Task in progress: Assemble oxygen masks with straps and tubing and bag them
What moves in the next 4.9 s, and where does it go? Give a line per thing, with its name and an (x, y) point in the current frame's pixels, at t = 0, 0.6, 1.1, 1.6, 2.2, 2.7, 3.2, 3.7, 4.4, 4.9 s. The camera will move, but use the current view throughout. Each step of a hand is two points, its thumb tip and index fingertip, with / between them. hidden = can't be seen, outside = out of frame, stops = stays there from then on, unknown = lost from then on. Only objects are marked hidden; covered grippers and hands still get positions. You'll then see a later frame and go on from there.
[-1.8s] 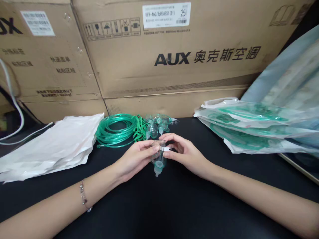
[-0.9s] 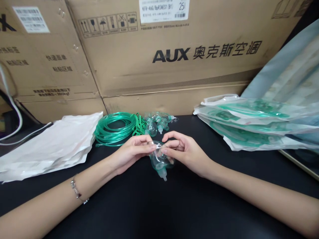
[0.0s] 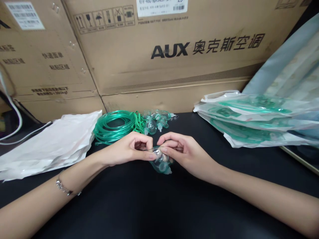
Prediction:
left hand: (160, 157)/(146, 159) (161, 155)/(156, 154) (158, 146)/(159, 146) (159, 149)/(156, 150) (161, 150)/(158, 153) (159, 155)/(161, 154) (160, 157)/(161, 156) (162, 155)/(159, 164) (165, 158)/(158, 170) (162, 150)/(159, 160)
right hand: (159, 147)/(159, 147) (159, 152)/(160, 143) (160, 159)/(159, 154) (155, 159)/(158, 154) (158, 152)/(160, 158) (159, 150)/(161, 156) (160, 148)/(162, 153) (159, 154)/(156, 161) (166, 156)/(166, 167) (162, 151)/(163, 157)

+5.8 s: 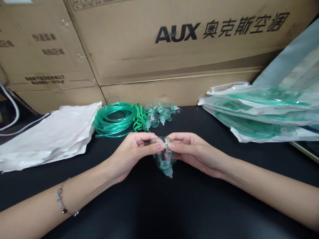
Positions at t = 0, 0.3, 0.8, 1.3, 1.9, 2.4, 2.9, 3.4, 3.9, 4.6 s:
clear green oxygen mask: (165, 156) (162, 154) (166, 158) (167, 160) (171, 160) (173, 176) (166, 144) (164, 149) (165, 150) (169, 141)
left hand: (168, 145)/(167, 152) (167, 144)/(165, 150) (170, 148)/(168, 157) (170, 150)/(169, 155) (166, 155)/(166, 154) (170, 171)/(170, 169) (161, 137)/(158, 127) (165, 137)/(164, 135) (166, 139)/(165, 136) (165, 149)/(161, 133)
right hand: (167, 145)/(166, 145) (164, 147)/(164, 141) (168, 151)/(171, 150) (168, 154)/(170, 150) (170, 149)/(167, 152) (176, 165)/(173, 167) (170, 137)/(164, 135) (166, 144)/(158, 136) (166, 145)/(160, 138) (167, 131)/(164, 128)

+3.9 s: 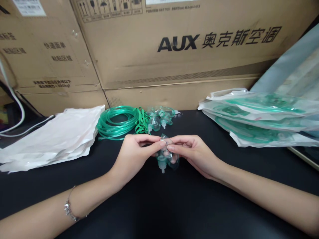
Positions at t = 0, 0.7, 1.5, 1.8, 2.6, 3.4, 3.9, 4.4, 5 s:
clear green oxygen mask: (166, 153) (170, 144) (169, 140) stops
green elastic strap: hidden hidden hidden hidden hidden hidden (141, 122) (143, 108) (220, 170)
left hand: (167, 143)/(166, 140) (166, 152)/(162, 137) (161, 165)/(163, 144) (159, 167)/(163, 144) (158, 167)/(164, 145) (158, 167)/(164, 144) (145, 115)/(142, 119) (148, 88)/(145, 94) (210, 178)/(208, 181)
right hand: (167, 148)/(162, 141) (168, 135)/(165, 132) (182, 162)/(171, 139) (182, 162)/(176, 135) (182, 163)/(174, 139) (183, 163)/(174, 139) (186, 147)/(176, 136) (191, 142)/(181, 134) (234, 103)/(230, 117)

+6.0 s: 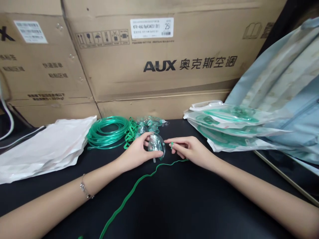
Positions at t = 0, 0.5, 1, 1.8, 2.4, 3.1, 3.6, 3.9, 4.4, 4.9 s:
clear green oxygen mask: (157, 147) (157, 146) (157, 147) (159, 148) (154, 145) (152, 137) (148, 133) (152, 137) (147, 133) (151, 136)
green elastic strap: (138, 182) (135, 175) (133, 177) (131, 173) (129, 173) (128, 172) (135, 182) (136, 180) (152, 172) (168, 182)
left hand: (163, 152)/(156, 134) (161, 152)/(157, 135) (163, 154)/(159, 137) (161, 157)/(159, 139) (157, 150)/(154, 136) (153, 141)/(150, 124) (150, 138)/(146, 123) (154, 143)/(151, 126) (151, 139)/(144, 128) (153, 141)/(148, 127)
right hand: (171, 144)/(163, 144) (169, 142)/(167, 141) (166, 141)/(166, 141) (166, 146)/(167, 146) (174, 134)/(175, 135) (160, 147)/(163, 147) (166, 166)/(168, 163) (165, 141)/(164, 143) (175, 143)/(180, 145) (170, 149)/(174, 161)

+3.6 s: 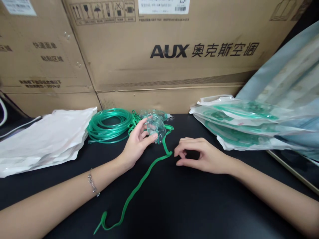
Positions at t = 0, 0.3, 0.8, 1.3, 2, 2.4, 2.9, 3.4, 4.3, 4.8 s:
clear green oxygen mask: (156, 128) (161, 132) (155, 128) (159, 131) (176, 141) (178, 140) (167, 139) (163, 140) stops
green elastic strap: (142, 181) (143, 179) (163, 172) (179, 182) (191, 199) (193, 197) (178, 192) (162, 194) (164, 195) (162, 189)
left hand: (159, 133)/(154, 117) (163, 139)/(160, 120) (160, 134)/(152, 122) (162, 137)/(156, 121) (155, 157)/(152, 159) (164, 150)/(159, 150) (153, 134)/(145, 132) (156, 141)/(148, 136) (158, 144)/(158, 139) (150, 136)/(151, 135)
right hand: (177, 165)/(178, 161) (176, 138)/(173, 139) (192, 140)/(196, 143) (186, 147)/(189, 161) (176, 139)/(172, 129) (179, 129)/(171, 130) (170, 130)/(161, 127) (166, 134)/(163, 135) (167, 135)/(164, 135) (168, 133)/(164, 135)

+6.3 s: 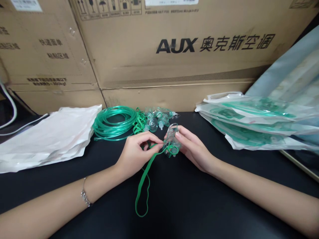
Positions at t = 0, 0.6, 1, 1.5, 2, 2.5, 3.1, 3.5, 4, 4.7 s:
clear green oxygen mask: (172, 140) (170, 142) (171, 145) (172, 148) (174, 147) (176, 149) (178, 134) (176, 143) (172, 140) (172, 140)
green elastic strap: (142, 183) (142, 191) (143, 187) (148, 192) (152, 193) (158, 198) (160, 178) (141, 172) (147, 166) (147, 166)
left hand: (162, 145)/(163, 146) (161, 145)/(159, 149) (164, 143)/(165, 148) (164, 151)/(164, 153) (160, 141)/(160, 145) (145, 128)/(146, 130) (164, 151)/(164, 152) (163, 148)/(163, 143) (160, 140)/(163, 136) (145, 153)/(159, 146)
right hand: (174, 133)/(172, 135) (170, 140)/(166, 136) (173, 137)/(162, 137) (174, 140)/(162, 138) (176, 138)/(166, 140) (179, 139)/(170, 142) (181, 127)/(175, 126) (172, 133)/(173, 136) (176, 130)/(172, 129) (181, 152)/(175, 136)

